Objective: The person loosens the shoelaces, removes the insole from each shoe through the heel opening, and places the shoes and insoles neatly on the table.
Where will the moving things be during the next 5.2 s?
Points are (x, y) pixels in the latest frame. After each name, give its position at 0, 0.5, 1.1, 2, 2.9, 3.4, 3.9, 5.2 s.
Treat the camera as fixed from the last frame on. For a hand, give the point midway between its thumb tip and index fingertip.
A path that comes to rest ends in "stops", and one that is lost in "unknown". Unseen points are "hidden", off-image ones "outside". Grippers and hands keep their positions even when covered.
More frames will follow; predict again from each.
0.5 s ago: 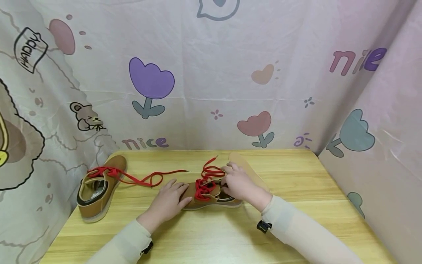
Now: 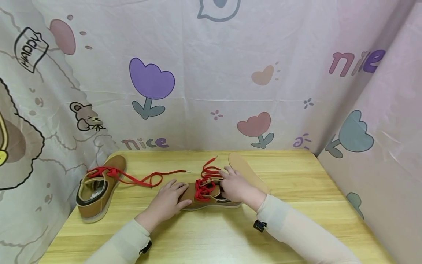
tan insole: hidden hidden hidden (222, 189) (222, 185) (225, 183) (228, 182) (266, 176)
right hand: (219, 194) (217, 194) (217, 191) (220, 180) (221, 179) (222, 175) (226, 175) (264, 170)

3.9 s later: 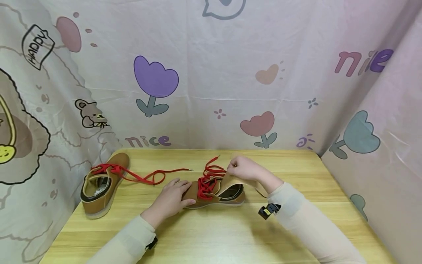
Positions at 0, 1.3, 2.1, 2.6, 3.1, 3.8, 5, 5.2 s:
tan insole: (231, 181) (269, 176) (285, 170) (287, 172) (286, 175) stops
right hand: (228, 174) (267, 170) (287, 167) (291, 170) (292, 174) (295, 178) (268, 170) (263, 172)

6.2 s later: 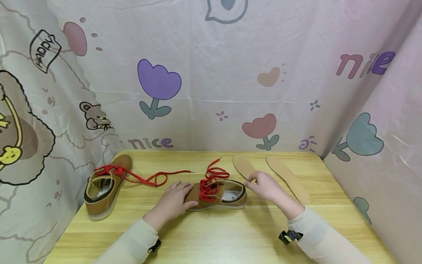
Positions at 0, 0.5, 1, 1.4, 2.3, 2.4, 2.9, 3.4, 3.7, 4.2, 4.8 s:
right hand: (242, 186) (238, 189) (238, 195) (237, 197) (230, 193) (230, 194) (226, 199) (223, 193) (220, 195) (215, 198) (213, 199)

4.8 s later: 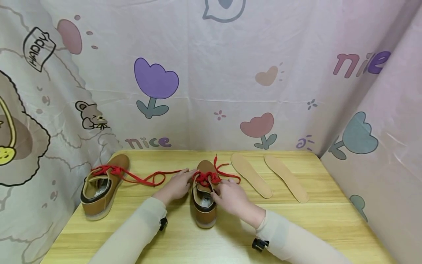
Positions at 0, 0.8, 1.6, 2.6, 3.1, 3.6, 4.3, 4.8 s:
brown shoe with red laces: (205, 194) (205, 194) (207, 194) (204, 194) (194, 193) (178, 191) (162, 191) (151, 191)
left hand: (190, 178) (185, 177) (209, 179) (210, 186) (198, 186) (182, 184) (164, 183) (153, 183)
right hand: (211, 199) (217, 196) (229, 193) (240, 190) (246, 188) (252, 187) (261, 184) (266, 183)

